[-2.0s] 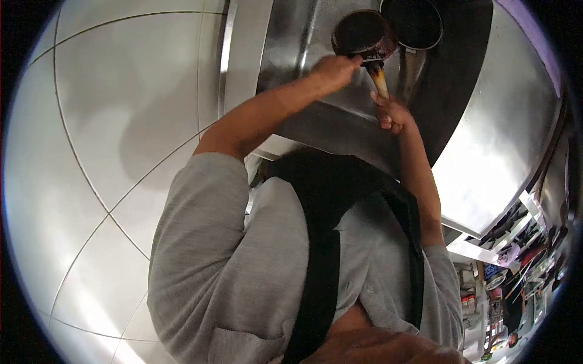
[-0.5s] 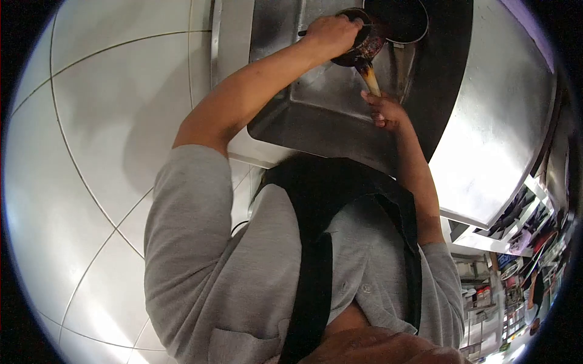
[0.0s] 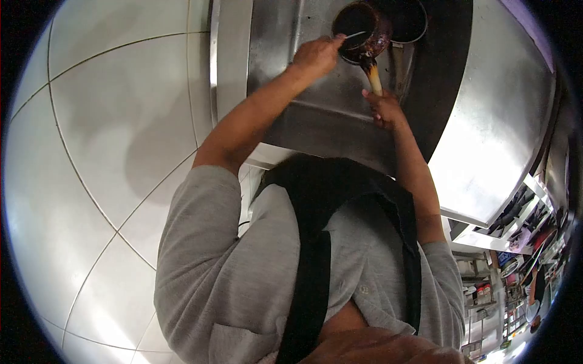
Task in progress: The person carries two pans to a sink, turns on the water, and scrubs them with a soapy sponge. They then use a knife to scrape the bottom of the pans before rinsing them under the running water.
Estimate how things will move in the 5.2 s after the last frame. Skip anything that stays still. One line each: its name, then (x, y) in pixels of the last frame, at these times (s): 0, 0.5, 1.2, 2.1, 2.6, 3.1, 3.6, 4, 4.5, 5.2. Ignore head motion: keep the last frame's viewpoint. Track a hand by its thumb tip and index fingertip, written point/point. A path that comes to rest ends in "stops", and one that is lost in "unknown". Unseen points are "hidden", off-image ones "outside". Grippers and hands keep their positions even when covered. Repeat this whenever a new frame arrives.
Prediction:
small scorched reddish frying pan with cream handle: (362, 35) (344, 39) (344, 39) (345, 19) (346, 18) (343, 19) (343, 18) stops
small knife with dark handle: (341, 39) (340, 64) (341, 66) outside outside (340, 49) (341, 45) (344, 41) stops
left hand: (334, 53)/(344, 43) (339, 69)/(341, 58) (340, 71)/(340, 63) outside outside (339, 48)/(332, 58) (343, 43)/(334, 49) (345, 38)/(340, 48) (343, 37)/(333, 46) (349, 37)/(339, 45)
right hand: (363, 92)/(372, 98) (358, 90)/(364, 98) (365, 81)/(365, 99) (367, 60)/(366, 77) (369, 61)/(368, 79) (369, 63)/(369, 80) (367, 62)/(368, 77) (367, 58)/(366, 75) stops

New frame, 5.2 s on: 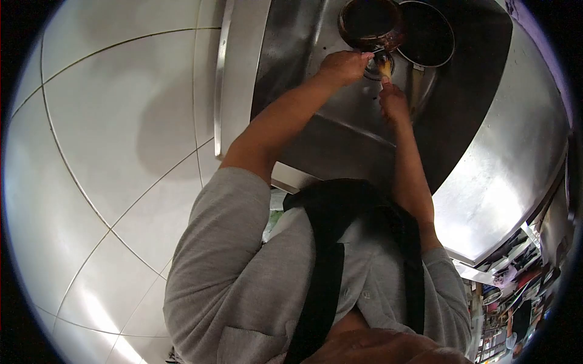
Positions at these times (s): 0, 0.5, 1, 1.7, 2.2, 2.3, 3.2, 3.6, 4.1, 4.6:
small scorched reddish frying pan with cream handle: (371, 27) (372, 24) (371, 22) (360, 19) (375, 17) (377, 19) (364, 25) (362, 28) (343, 41) (348, 41)
small knife with dark handle: (367, 56) (359, 52) (354, 52) (355, 51) (357, 47) (360, 51) (354, 50) (352, 57) (345, 69) (348, 71)
left hand: (371, 54)/(358, 59) (359, 49)/(352, 57) (358, 54)/(352, 50) (361, 52)/(354, 50) (357, 46)/(349, 44) (360, 52)/(353, 49) (358, 52)/(352, 55) (351, 58)/(347, 61) (338, 80)/(340, 73) (340, 83)/(341, 75)
right hand: (384, 77)/(382, 93) (378, 82)/(377, 90) (369, 95)/(374, 95) (369, 92)/(376, 89) (370, 91)/(374, 91) (371, 89)/(374, 91) (378, 83)/(375, 92) (371, 77)/(371, 90) (372, 88)/(363, 109) (372, 88)/(361, 107)

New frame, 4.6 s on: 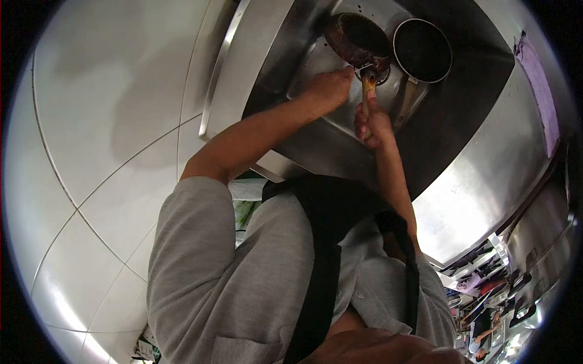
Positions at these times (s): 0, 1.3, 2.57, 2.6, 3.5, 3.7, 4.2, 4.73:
small knife with dark handle: (353, 71) (359, 66) (341, 58) (341, 59) (355, 62) (353, 64) (348, 59) (352, 61)
left hand: (343, 80)/(344, 73) (358, 71)/(353, 70) (338, 62)/(331, 64) (339, 61)/(332, 63) (359, 64)/(353, 63) (353, 66)/(348, 67) (348, 64)/(343, 62) (351, 66)/(348, 65)

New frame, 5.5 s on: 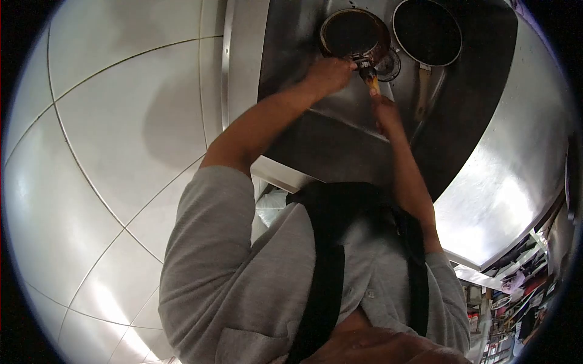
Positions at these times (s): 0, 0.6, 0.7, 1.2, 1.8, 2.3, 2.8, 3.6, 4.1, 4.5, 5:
small scorched reddish frying pan with cream handle: (354, 39) (355, 40) (359, 38) (352, 33) (347, 27) (341, 25) (345, 26) (363, 33) stops
black frying pan with scorched orange underside: (427, 33) (427, 33) (427, 33) (427, 33) (427, 33) (427, 33) (427, 33) (427, 33) (407, 70) (408, 100) (410, 97)
small knife with dark handle: (353, 65) (350, 62) (345, 56) (346, 64) (336, 55) (337, 55) (338, 60) (319, 97) (338, 80) (382, 109) (397, 111)
left hand: (349, 68)/(344, 69) (351, 65)/(345, 66) (348, 59)/(344, 60) (348, 68)/(340, 64) (339, 64)/(337, 63) (335, 64)/(332, 62) (340, 66)/(334, 66) (324, 103)/(315, 109) (337, 90)/(332, 101) (379, 112)/(374, 110) (390, 116)/(390, 113)
right hand: (373, 89)/(374, 103) (360, 103)/(362, 109) (361, 103)/(364, 106) (362, 106)/(370, 98) (370, 104)/(377, 94) (368, 102)/(376, 93) (365, 100)/(372, 95) (407, 82)/(420, 82) (404, 124)/(398, 132) (410, 147)/(397, 157) (410, 145)/(401, 164)

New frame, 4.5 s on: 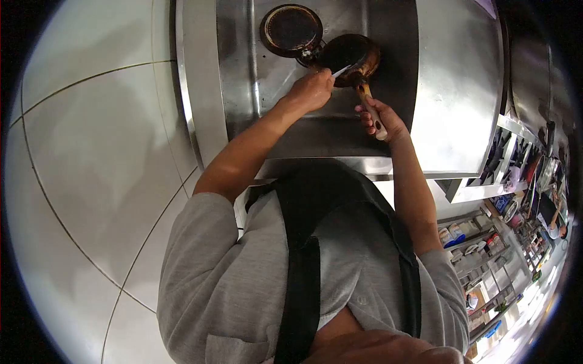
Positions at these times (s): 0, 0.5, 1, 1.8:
small knife with dark handle: (332, 76) (343, 77) (342, 75) (349, 79)
left hand: (331, 79)/(325, 81) (340, 82)/(338, 82) (337, 83)/(336, 81) (346, 82)/(344, 82)

